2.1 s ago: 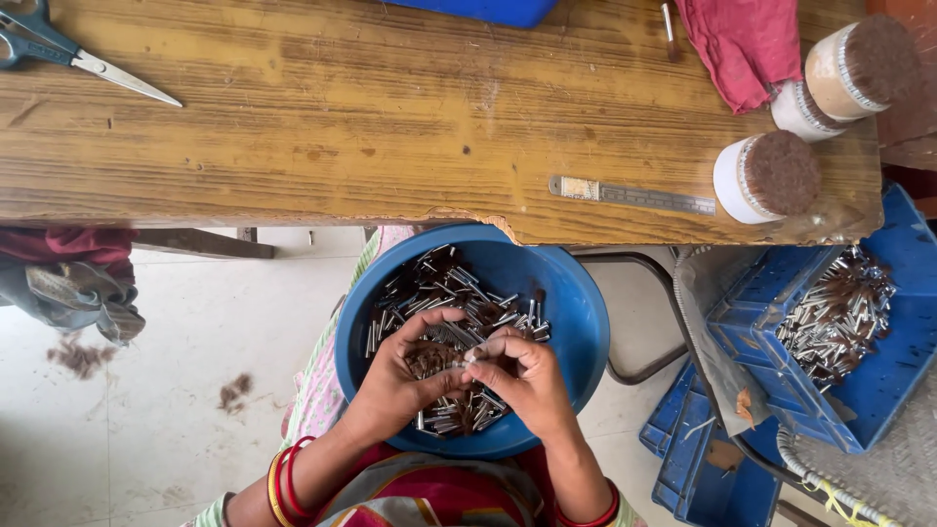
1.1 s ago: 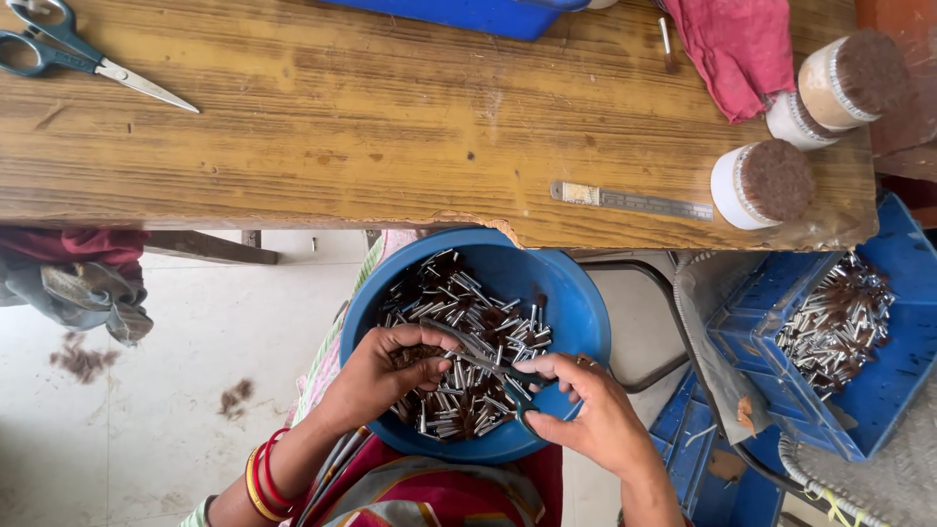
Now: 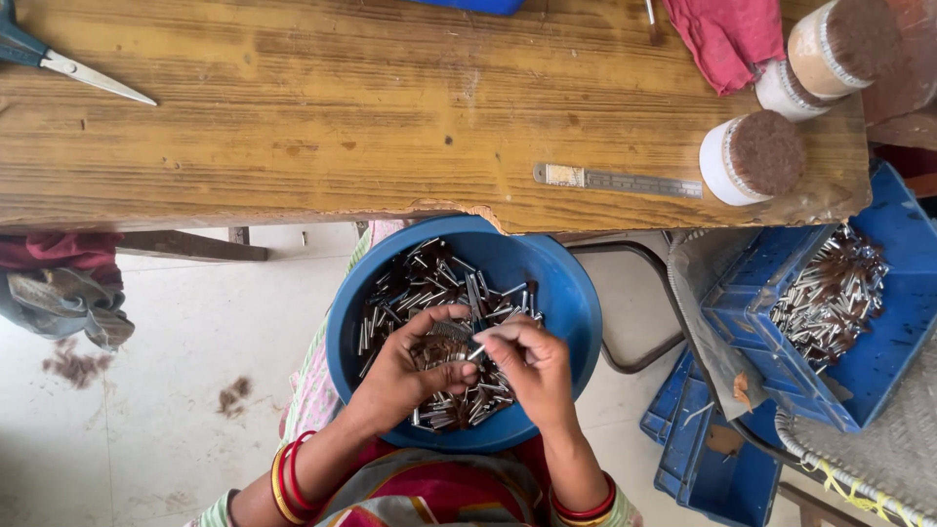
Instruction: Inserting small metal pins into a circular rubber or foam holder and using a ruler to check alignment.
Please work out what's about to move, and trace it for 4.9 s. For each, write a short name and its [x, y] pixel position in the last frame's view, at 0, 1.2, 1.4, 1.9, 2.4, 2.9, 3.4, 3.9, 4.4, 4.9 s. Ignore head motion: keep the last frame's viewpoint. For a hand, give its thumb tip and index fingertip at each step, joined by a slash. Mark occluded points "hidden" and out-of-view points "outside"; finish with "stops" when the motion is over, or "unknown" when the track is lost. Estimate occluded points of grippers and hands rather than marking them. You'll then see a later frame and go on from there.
bunch of metal ferrules with brown bristles: [442, 353] [441, 354] [443, 351] [442, 350] [435, 352] [387, 344] [405, 351] [423, 359] [439, 351] [435, 347]
left hand: [466, 367]/[466, 312] [467, 373]/[476, 307] [464, 363]/[473, 310] [459, 360]/[470, 312] [445, 346]/[460, 356] [399, 321]/[415, 325] [401, 330]/[410, 302] [453, 378]/[450, 295] [459, 366]/[455, 288] [453, 365]/[467, 306]
right hand: [487, 343]/[482, 337] [470, 355]/[467, 350] [481, 345]/[476, 343] [518, 323]/[507, 333] [470, 337]/[465, 335] [402, 283]/[400, 275] [329, 393]/[291, 337] [478, 387]/[432, 392] [489, 336]/[479, 339] [514, 324]/[506, 336]

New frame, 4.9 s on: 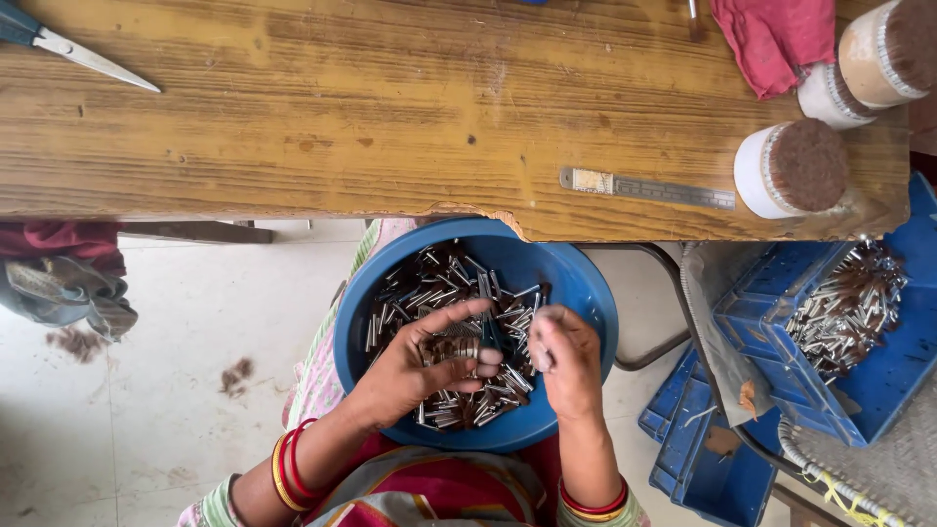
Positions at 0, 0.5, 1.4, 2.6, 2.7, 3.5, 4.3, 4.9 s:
small teal-handled scissors: [489, 319] [492, 330] [503, 371] [510, 372] stops
left hand: [471, 368]/[485, 305] [466, 349]/[484, 318] [461, 377]/[483, 311] [474, 360]/[477, 283] [473, 361]/[476, 282] [478, 362]/[490, 297] [473, 354]/[478, 287] [469, 356]/[474, 287]
right hand: [534, 325]/[525, 338] [491, 360]/[503, 328] [537, 410]/[519, 354] [513, 327]/[502, 331] [511, 325]/[503, 327] [527, 320]/[515, 328] [509, 318]/[499, 326] [494, 319]/[484, 329]

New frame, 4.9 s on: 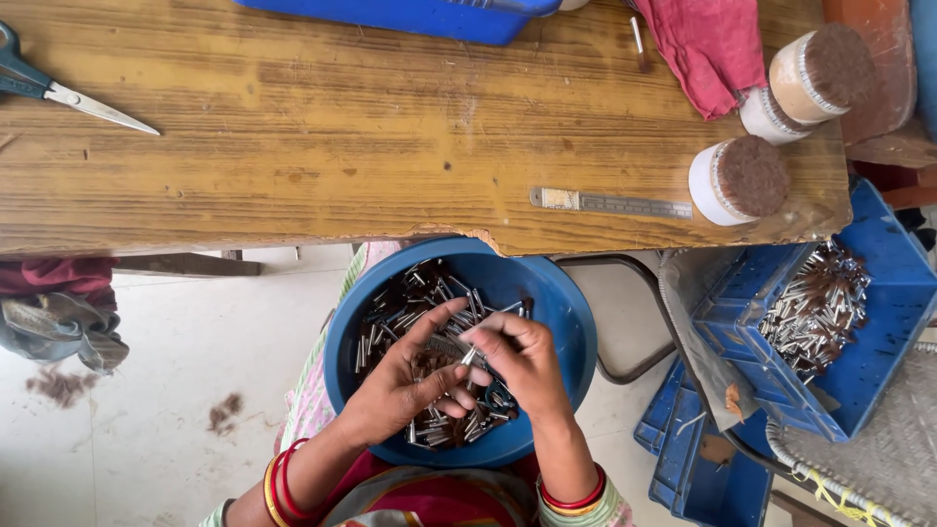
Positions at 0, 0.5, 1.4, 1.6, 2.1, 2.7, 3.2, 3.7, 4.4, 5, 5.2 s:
left hand: [457, 369]/[461, 304] [437, 346]/[443, 330] [470, 377]/[469, 310] [470, 376]/[469, 309] [451, 363]/[469, 318] [443, 351]/[461, 326] [446, 382]/[468, 326] [454, 386]/[470, 323] [468, 382]/[473, 309] [471, 387]/[476, 312] [475, 390]/[481, 316]
right hand: [481, 334]/[472, 345] [531, 312]/[528, 349] [493, 338]/[489, 345] [503, 334]/[495, 341] [526, 350]/[524, 371] [495, 406]/[497, 365] [534, 431]/[516, 370] [527, 422]/[508, 380] [508, 347]/[498, 355] [478, 356]/[468, 351] [482, 346]/[475, 353]

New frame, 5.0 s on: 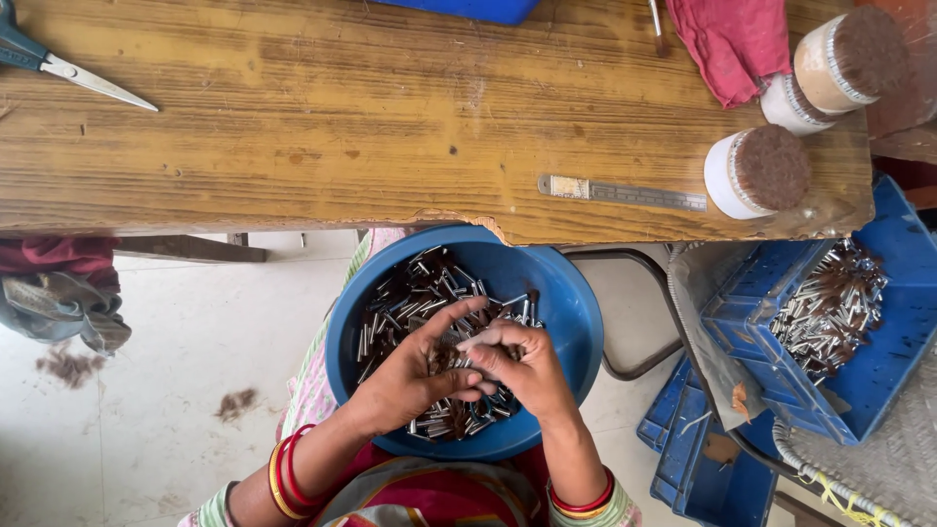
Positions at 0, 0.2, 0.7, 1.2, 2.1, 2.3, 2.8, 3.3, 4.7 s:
bunch of metal ferrules with brown bristles: [449, 359] [449, 360] [451, 355] [453, 356] [419, 336] [407, 341] [400, 325] [418, 338] [417, 338]
left hand: [474, 377]/[481, 302] [479, 380]/[486, 305] [474, 365]/[481, 316] [471, 371]/[482, 311] [431, 351]/[438, 289] [422, 341]/[439, 314] [403, 323]/[400, 287] [429, 348]/[434, 295] [417, 308]/[431, 286]
right hand: [482, 345]/[472, 341] [486, 336]/[480, 343] [509, 340]/[486, 343] [493, 337]/[487, 342] [451, 333]/[450, 332] [444, 306]/[444, 308] [416, 315]/[421, 313] [466, 303]/[458, 302] [501, 292]/[500, 309]

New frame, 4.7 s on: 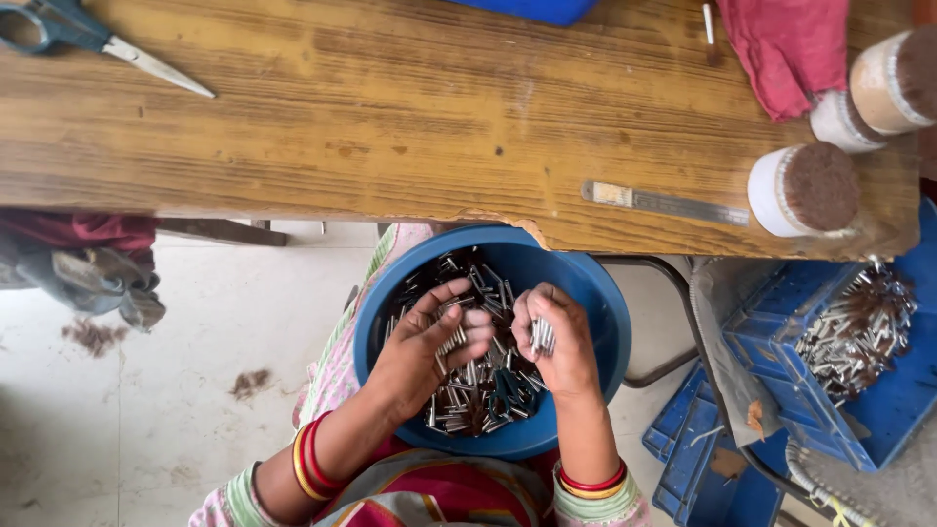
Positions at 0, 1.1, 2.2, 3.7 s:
bunch of metal ferrules with brown bristles: [449, 338] [452, 332] [473, 346] [426, 329]
left hand: [453, 308]/[465, 286] [466, 342]/[477, 294] [490, 361]/[496, 297] [439, 334]/[444, 280]
right hand: [540, 298]/[538, 315] [521, 323]/[522, 310] [558, 312]/[533, 317] [463, 262]/[449, 265]

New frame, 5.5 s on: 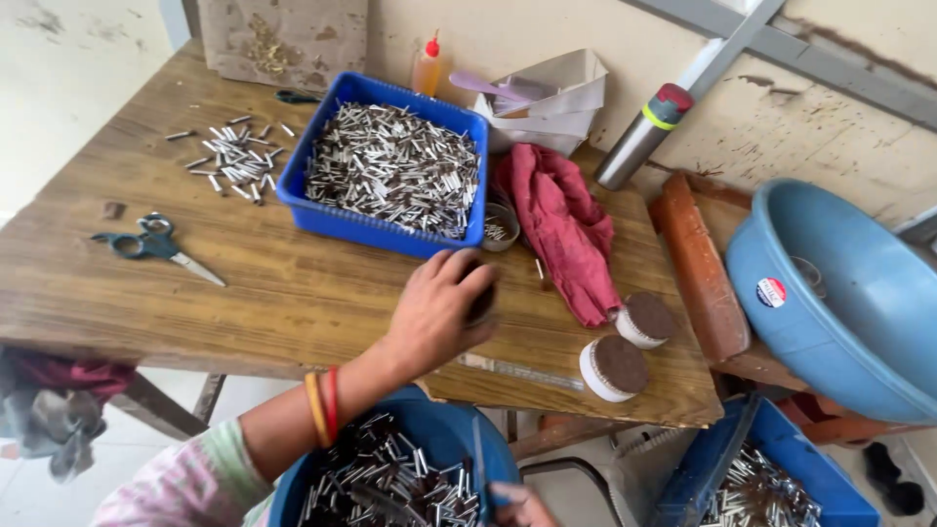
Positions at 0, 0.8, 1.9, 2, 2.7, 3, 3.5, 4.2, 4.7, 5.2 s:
small teal-handled scissors: [482, 480] [423, 328] [444, 331] [444, 328] [446, 311] [448, 302] stops
beige round perforated holder filled with brown bristles: [474, 290] [364, 314] [360, 317] [359, 318] [373, 309] [368, 312] [370, 316] [366, 315] [368, 313] [370, 308]
left hand: [492, 331]/[497, 287] [385, 356]/[358, 255] [388, 361]/[366, 268] [393, 365]/[368, 271] [390, 280]/[430, 303] [398, 281]/[438, 307] [396, 285]/[437, 308] [395, 285]/[436, 307] [392, 286]/[433, 302] [389, 283]/[433, 300]
right hand: [497, 506]/[505, 470] [420, 377]/[421, 335] [456, 357]/[451, 328] [455, 354]/[454, 327] [428, 333]/[439, 298] [428, 341]/[443, 306] [425, 349]/[442, 314] [423, 348]/[440, 312] [424, 344]/[440, 307] [410, 346]/[437, 298]

